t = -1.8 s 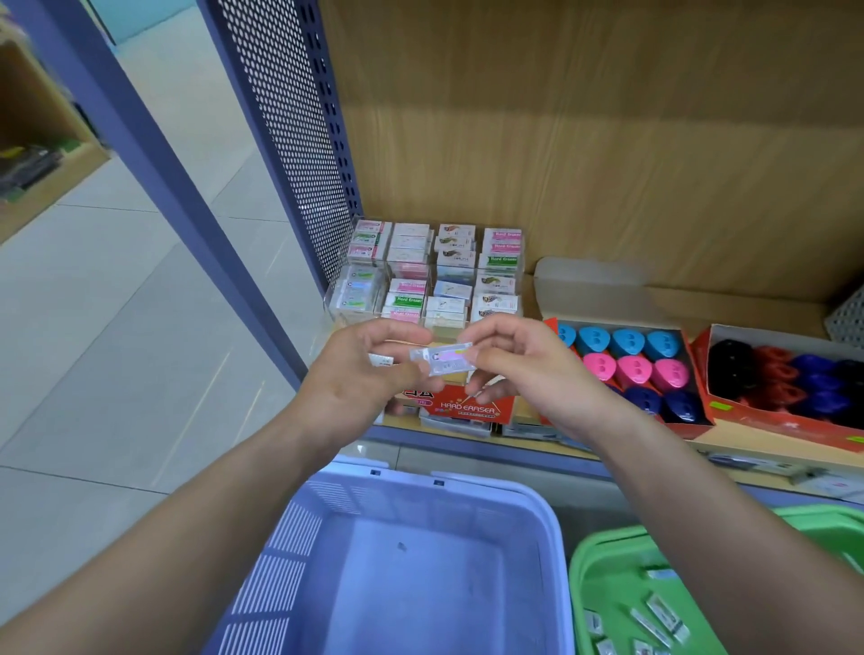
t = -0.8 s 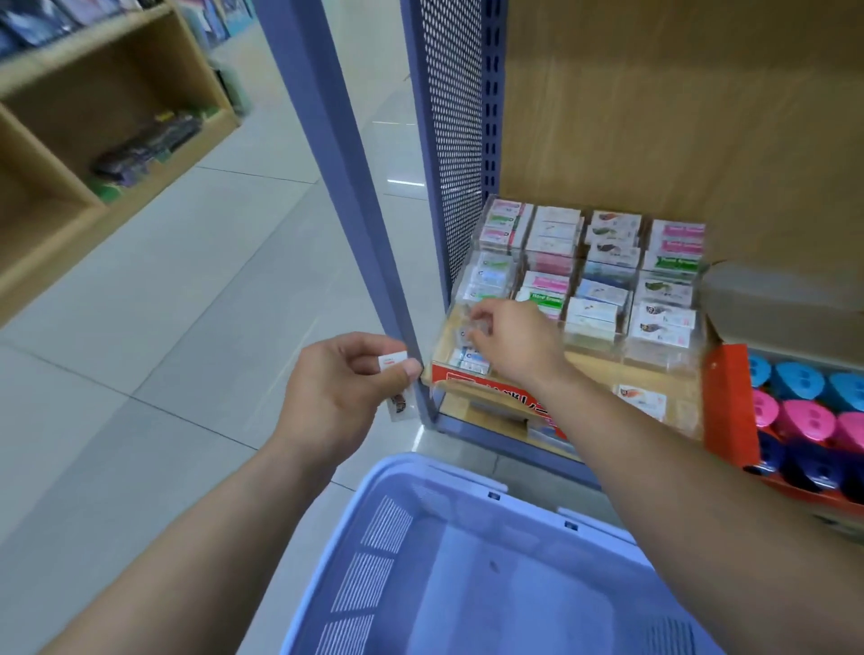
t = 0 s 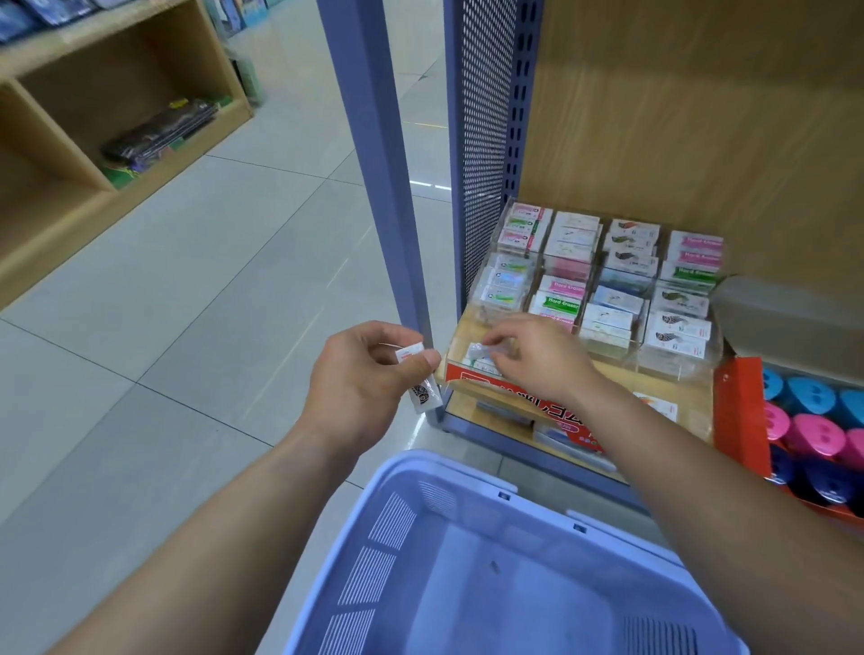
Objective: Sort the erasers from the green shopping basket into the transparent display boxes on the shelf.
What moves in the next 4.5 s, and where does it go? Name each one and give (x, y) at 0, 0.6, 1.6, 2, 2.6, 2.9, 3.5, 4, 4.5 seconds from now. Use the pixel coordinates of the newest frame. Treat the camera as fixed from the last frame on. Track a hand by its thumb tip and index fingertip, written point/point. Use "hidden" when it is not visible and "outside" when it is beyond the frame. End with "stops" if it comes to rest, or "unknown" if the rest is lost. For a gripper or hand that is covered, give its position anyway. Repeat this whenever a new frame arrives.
white eraser with brown picture: (420, 377) (422, 373) (485, 358) (528, 384) (649, 388) (644, 381) stops
left hand: (434, 347)/(421, 343) (428, 351)/(419, 348) (462, 350)/(460, 356) (523, 415)/(507, 415) (576, 421)/(569, 410) (579, 421)/(571, 412) (595, 435)/(585, 423) outside outside
right hand: (494, 349)/(481, 343) (483, 344)/(478, 343) (485, 378)/(482, 345) (536, 374)/(521, 364) (661, 388)/(664, 382) (666, 379)/(659, 378) (671, 398)/(656, 378) outside outside

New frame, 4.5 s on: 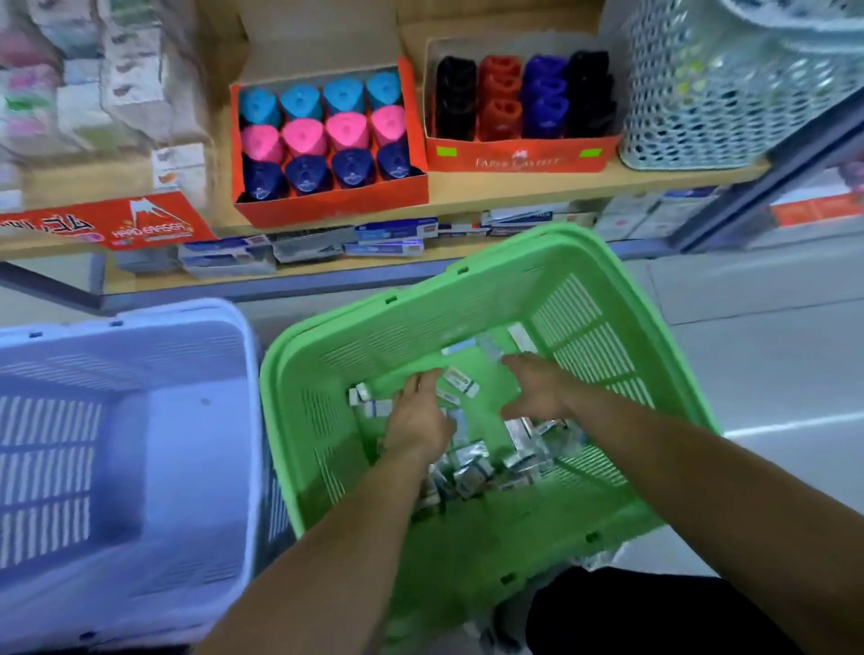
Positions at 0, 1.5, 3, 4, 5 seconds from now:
white eraser with blue edge: (459, 347) (459, 347) (452, 371) (245, 352) outside
white eraser with green stripe: hidden hidden (413, 400) (118, 334) outside
left hand: (452, 422)/(440, 367) (472, 376)/(457, 377) (451, 402)/(441, 393) (224, 365)/(202, 343) outside
right hand: (501, 417)/(503, 354) (526, 371)/(525, 340) (460, 380)/(463, 370) (270, 345)/(261, 321) (4, 133)/outside

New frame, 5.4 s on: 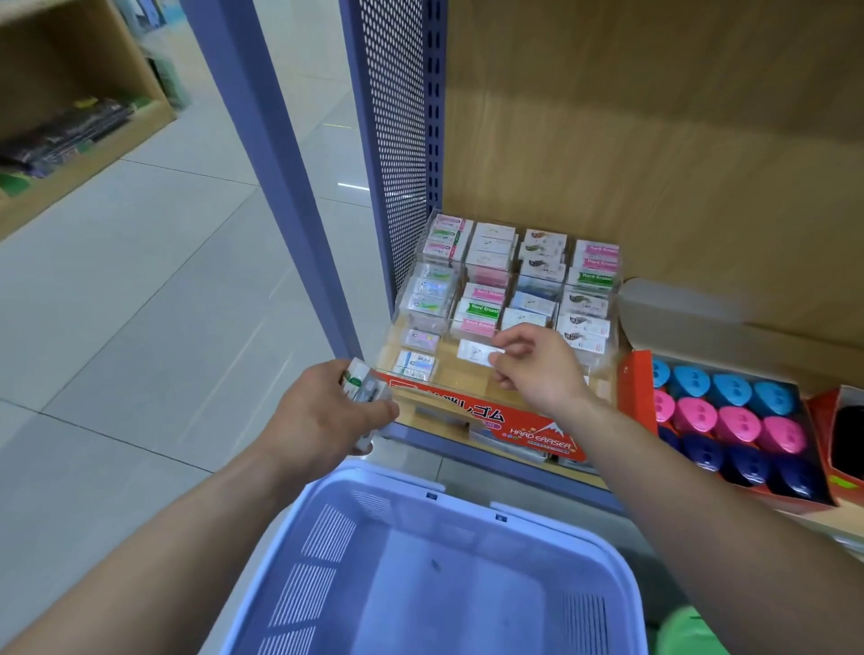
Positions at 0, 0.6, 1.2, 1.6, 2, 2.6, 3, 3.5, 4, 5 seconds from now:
white eraser with blue edge: (479, 352) (521, 318) (531, 325) (531, 325) (531, 325) (531, 325) (531, 325) (531, 325) hidden hidden
white eraser with brown picture: hidden hidden (473, 377) (552, 399) (568, 381) (560, 382) (562, 381) stops
white eraser with pale green print: hidden hidden hidden hidden hidden hidden (516, 409) (548, 414) (557, 309) hidden
pale blue wrapped eraser: hidden (406, 367) (434, 363) (452, 393) (456, 394) (462, 396) (486, 392) (482, 398) (486, 387) (493, 366)
white eraser with green stripe: (355, 378) (391, 360) (412, 341) (436, 373) (434, 380) (440, 381) (460, 377) (458, 379) (434, 369) (446, 353)
left hand: (396, 400)/(384, 392) (445, 378)/(432, 368) (489, 362)/(469, 349) (487, 417)/(472, 395) (473, 423)/(466, 405) (495, 419)/(483, 395) (523, 426)/(522, 395) (522, 424)/(515, 407) (468, 389)/(462, 387) (491, 394)/(487, 357)
right hand: (493, 356)/(493, 345) (536, 324)/(526, 325) (485, 406)/(486, 347) (560, 400)/(569, 385) (586, 385)/(597, 380) (575, 394)/(562, 387) (524, 397)/(522, 382) (550, 422)/(548, 395) (561, 318)/(560, 298) (506, 371)/(489, 343)

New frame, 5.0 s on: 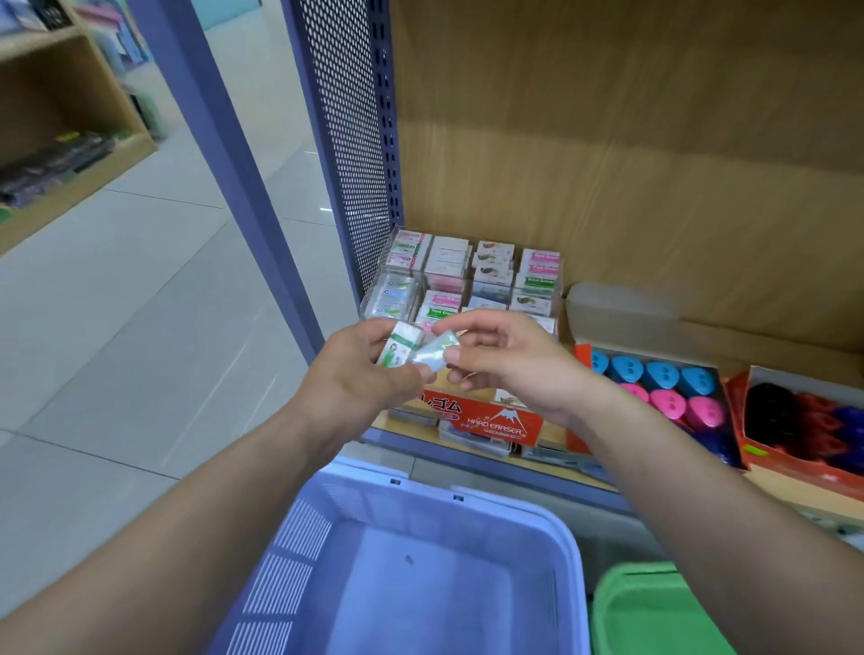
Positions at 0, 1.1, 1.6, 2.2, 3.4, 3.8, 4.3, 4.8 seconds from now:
pale blue wrapped eraser: (435, 351) (415, 340) (377, 358) hidden hidden hidden hidden hidden
white eraser with green stripe: (400, 346) (333, 383) (311, 372) (337, 364) (384, 362) stops
left hand: (432, 374)/(428, 344) (330, 392)/(353, 385) (309, 378)/(309, 366) (334, 383)/(322, 369) (366, 416)/(360, 384) outside/(661, 622) outside outside
right hand: (445, 355)/(432, 333) (434, 352)/(429, 340) (381, 357)/(379, 362) (345, 372)/(341, 360) (398, 348)/(394, 334) (793, 632)/(781, 615) outside outside

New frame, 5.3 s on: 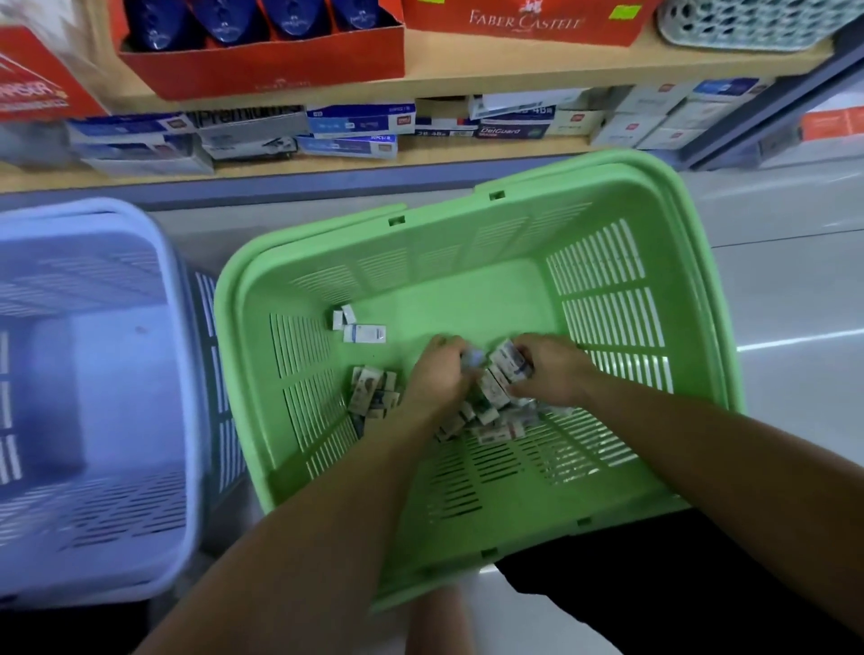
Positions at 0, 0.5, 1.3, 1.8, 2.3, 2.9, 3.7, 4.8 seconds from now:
bunch of small erasers: (479, 365) (490, 377) (451, 338) (442, 340) (439, 316) (221, 396) outside outside
white eraser with blue stripe: hidden hidden (483, 323) (468, 321) (475, 294) (392, 328) outside outside
pale blue wrapped eraser: hidden hidden (429, 319) (421, 319) (419, 292) (149, 313) hidden outside
white eraser with pale green print: hidden hidden hidden hidden hidden (255, 349) outside outside
left hand: (483, 352)/(474, 368) (498, 406)/(475, 369) (473, 341)/(455, 318) (468, 334)/(447, 312) (480, 304)/(449, 294) (317, 393)/(268, 370) outside outside
right hand: (508, 394)/(510, 360) (502, 406)/(497, 372) (474, 358)/(462, 333) (470, 337)/(454, 333) (470, 311)/(477, 291) (386, 332)/(373, 275) outside outside

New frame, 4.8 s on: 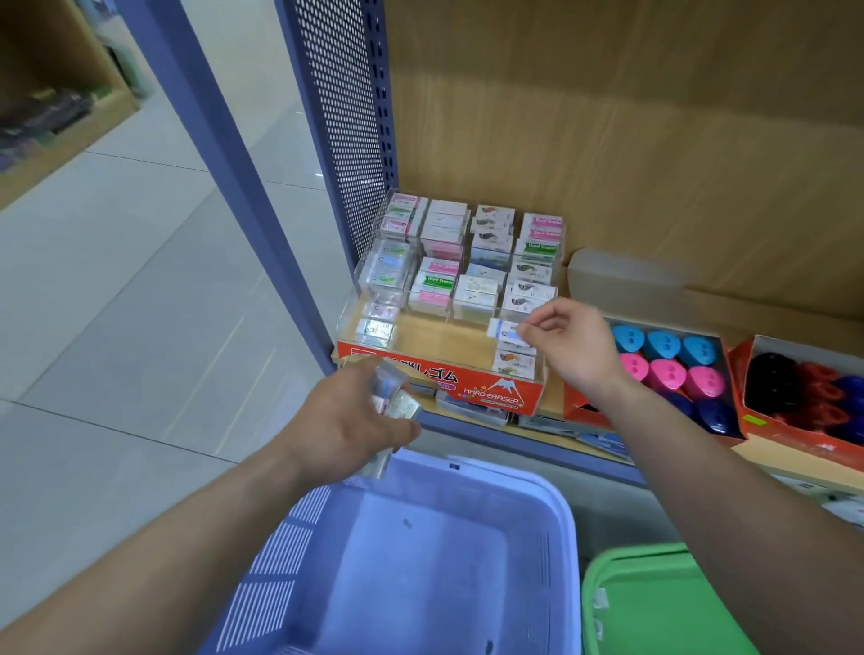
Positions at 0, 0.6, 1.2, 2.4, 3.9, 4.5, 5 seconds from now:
bunch of small erasers: (389, 412) (301, 377) (314, 413) (281, 377) (306, 384) (371, 372) (371, 359)
white eraser with blue stripe: (512, 332) (369, 329) hidden hidden hidden hidden hidden
pale blue wrapped eraser: (389, 378) (291, 341) (318, 363) (372, 316) (379, 314) stops
white eraser with pale green print: (402, 406) (305, 361) (318, 405) (275, 352) (368, 356) (495, 325) (474, 285)
left hand: (419, 420)/(402, 391) (332, 380)/(318, 360) (349, 417)/(327, 380) (319, 366)/(292, 349) (350, 348)/(332, 333) (402, 352)/(395, 337) (405, 343)/(398, 330)
right hand: (519, 327)/(524, 326) (373, 327)/(369, 332) (321, 347)/(303, 332) (384, 321)/(380, 325) (390, 370)/(390, 341) (504, 331)/(512, 322) (478, 286)/(474, 283)

